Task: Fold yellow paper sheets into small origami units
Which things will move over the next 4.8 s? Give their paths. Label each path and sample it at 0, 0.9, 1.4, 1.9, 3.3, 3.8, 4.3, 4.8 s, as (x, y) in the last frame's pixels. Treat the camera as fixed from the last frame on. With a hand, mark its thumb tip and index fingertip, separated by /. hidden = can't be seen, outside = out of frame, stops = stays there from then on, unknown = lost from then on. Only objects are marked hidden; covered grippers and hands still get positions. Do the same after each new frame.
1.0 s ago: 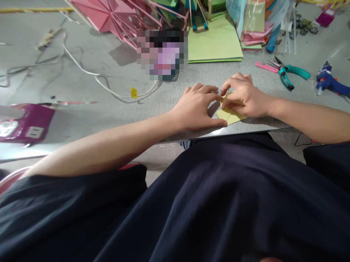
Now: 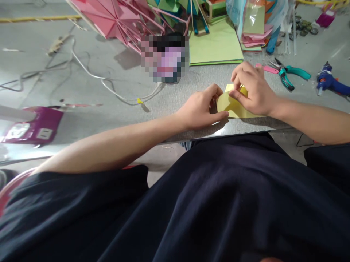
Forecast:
yellow origami paper: (234, 105) (228, 93) (231, 95) (228, 99) (230, 99) (231, 100) (232, 98) (231, 93)
left hand: (224, 113)/(221, 101) (227, 100)/(225, 97) (226, 99)/(225, 96) (230, 106)/(227, 98) (225, 105)/(229, 96) (223, 105)/(229, 98) (226, 103)/(227, 97) (221, 94)/(223, 97)
right hand: (223, 94)/(228, 93) (231, 92)/(227, 89) (228, 98)/(234, 96) (230, 99)/(232, 101) (230, 104)/(229, 100) (228, 103)/(229, 102) (223, 107)/(226, 99) (225, 102)/(229, 96)

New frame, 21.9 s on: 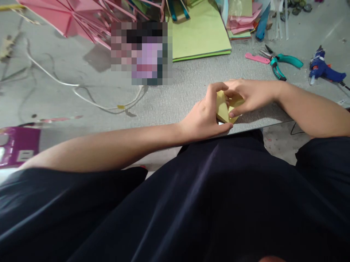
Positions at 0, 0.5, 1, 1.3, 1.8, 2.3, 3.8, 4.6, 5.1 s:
left hand: (226, 123)/(229, 91) (225, 123)/(229, 91) (227, 122)/(230, 84) (230, 122)/(226, 82) (223, 115)/(226, 86) (223, 113)/(227, 86) (222, 112)/(226, 87) (216, 103)/(222, 93) (213, 103)/(215, 98)

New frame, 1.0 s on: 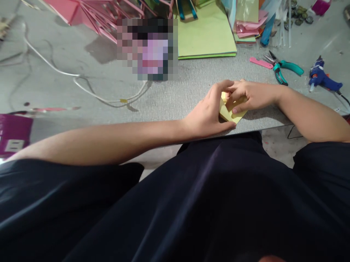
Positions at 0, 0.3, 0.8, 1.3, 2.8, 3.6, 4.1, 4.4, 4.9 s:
left hand: (229, 123)/(234, 86) (231, 123)/(230, 84) (225, 116)/(229, 88) (225, 114)/(230, 87) (224, 113)/(229, 89) (219, 104)/(225, 94) (215, 103)/(218, 98) stops
right hand: (229, 114)/(230, 113) (226, 119)/(235, 110) (226, 119)/(236, 112) (227, 123)/(238, 113) (225, 123)/(238, 108) (221, 106)/(222, 97) (221, 108)/(222, 99) (223, 110)/(222, 99) (227, 113)/(222, 97)

